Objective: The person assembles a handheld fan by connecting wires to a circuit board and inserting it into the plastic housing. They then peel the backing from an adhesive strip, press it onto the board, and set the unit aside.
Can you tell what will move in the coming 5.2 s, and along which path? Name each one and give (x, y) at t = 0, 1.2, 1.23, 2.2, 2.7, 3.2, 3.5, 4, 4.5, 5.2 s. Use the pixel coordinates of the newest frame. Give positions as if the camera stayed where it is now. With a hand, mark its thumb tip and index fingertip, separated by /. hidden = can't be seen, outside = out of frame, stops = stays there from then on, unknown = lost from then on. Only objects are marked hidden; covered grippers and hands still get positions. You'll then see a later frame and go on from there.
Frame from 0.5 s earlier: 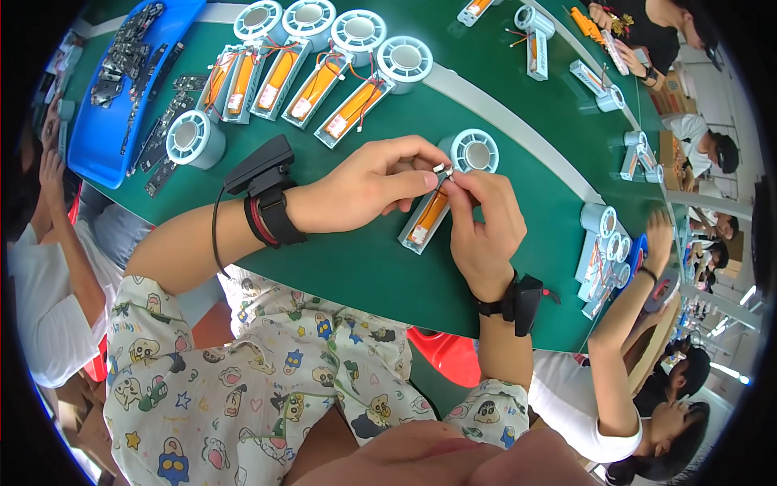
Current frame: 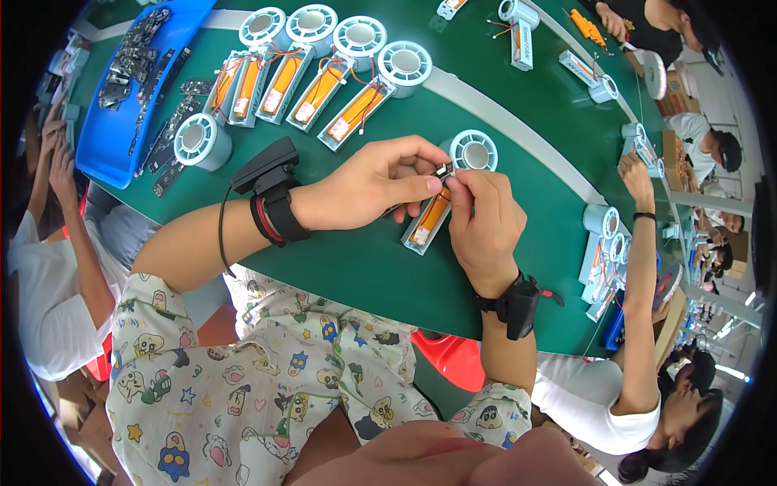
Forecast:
black circuit board: (432, 177) (431, 181) (431, 181) (427, 178) (430, 180) (445, 180) (452, 188) (432, 184) (437, 191) (441, 174)
left hand: (434, 182)/(449, 169) (434, 194)/(447, 172) (434, 194)/(447, 172) (431, 197)/(444, 170) (437, 195)/(446, 169) (444, 193)/(446, 187) (444, 202)/(445, 192) (443, 202)/(446, 182) (441, 209)/(441, 196) (440, 189)/(448, 175)
right hand: (452, 177)/(461, 172) (449, 189)/(459, 191) (449, 189)/(459, 191) (452, 188)/(460, 187) (455, 186)/(461, 185) (458, 189)/(467, 188) (457, 192)/(465, 188) (454, 194)/(462, 194) (450, 200)/(458, 190) (449, 210)/(457, 195)

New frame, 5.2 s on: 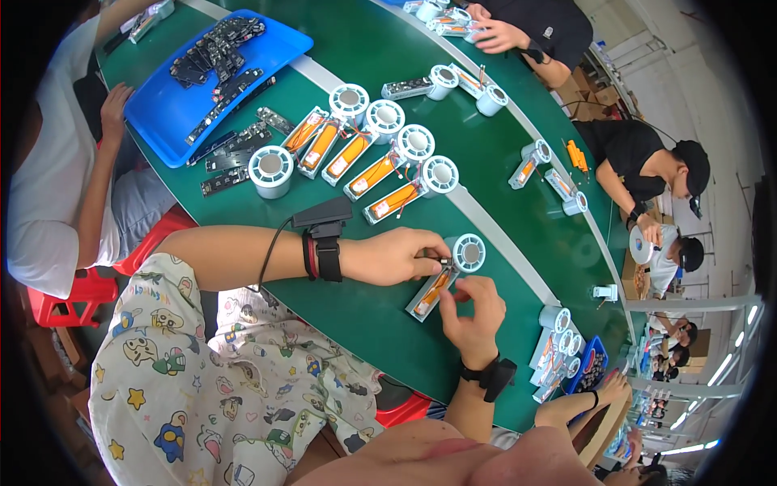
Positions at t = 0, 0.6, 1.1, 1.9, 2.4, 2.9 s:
black circuit board: (439, 261) (433, 261) (426, 260) stops
right hand: (440, 289)/(450, 279) (427, 281)/(437, 275) (438, 277)/(451, 268) (450, 277)/(457, 270) stops

